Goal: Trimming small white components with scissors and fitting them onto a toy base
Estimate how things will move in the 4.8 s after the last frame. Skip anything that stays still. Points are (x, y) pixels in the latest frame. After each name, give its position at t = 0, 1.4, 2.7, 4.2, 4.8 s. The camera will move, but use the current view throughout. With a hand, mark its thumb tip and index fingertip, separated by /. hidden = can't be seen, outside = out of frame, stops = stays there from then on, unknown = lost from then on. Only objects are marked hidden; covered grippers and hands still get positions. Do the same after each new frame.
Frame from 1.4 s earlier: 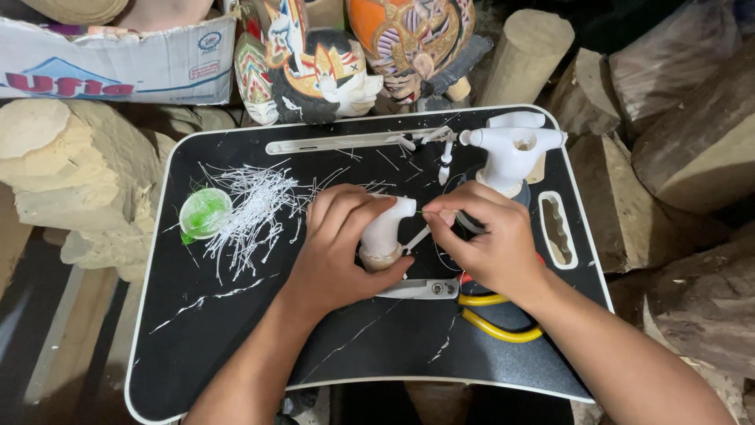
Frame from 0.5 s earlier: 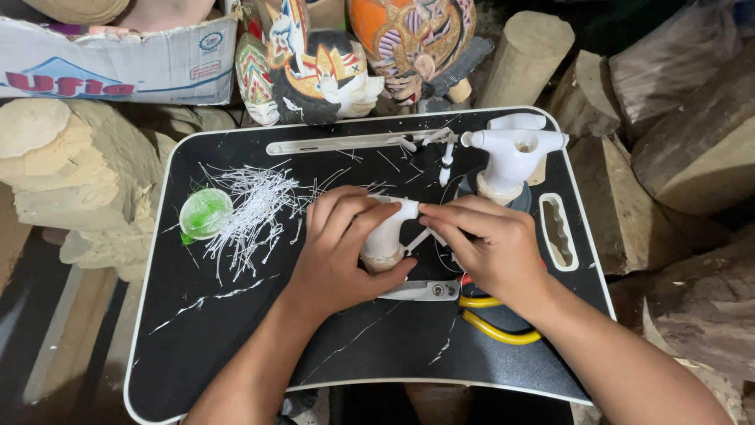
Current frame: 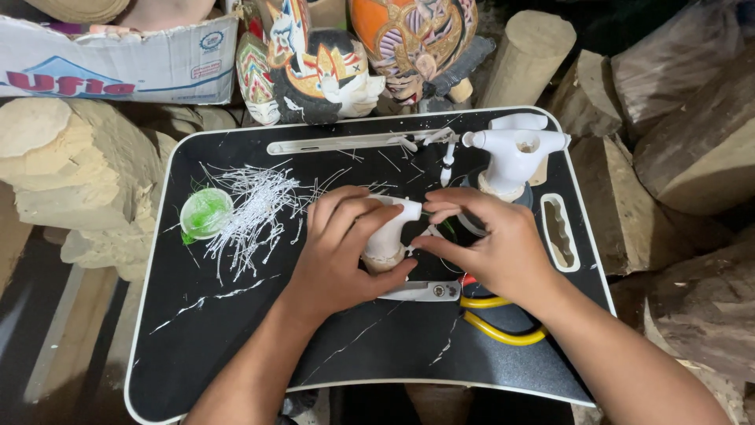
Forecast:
small white jointed puppet arm: (426, 234) (421, 236) (422, 231) (440, 226) (440, 225)
left hand: (417, 257)/(403, 207) (416, 253)/(409, 212) (421, 255)/(415, 218) (329, 197)/(320, 187) (328, 204)/(320, 188)
right hand: (420, 242)/(426, 199) (437, 219)/(429, 210) (424, 244)/(423, 199) (420, 242)/(416, 215) (426, 234)/(420, 208)

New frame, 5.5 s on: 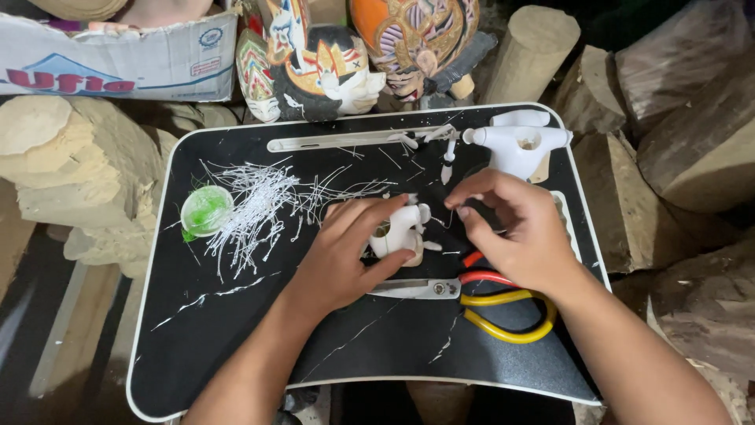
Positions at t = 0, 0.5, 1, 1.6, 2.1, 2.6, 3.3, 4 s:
left hand: (412, 253)/(406, 198) (414, 254)/(407, 200) (415, 254)/(408, 201) (416, 255)/(412, 204) (415, 255)/(410, 206) (388, 239)/(394, 201) (366, 230)/(389, 213) (381, 235)/(380, 238)
right hand: (459, 210)/(452, 198) (427, 223)/(419, 206) (435, 227)/(433, 220) (435, 227)/(447, 224) (441, 223)/(452, 225) (440, 218)/(430, 205) (420, 243)/(416, 215) (428, 231)/(421, 210)

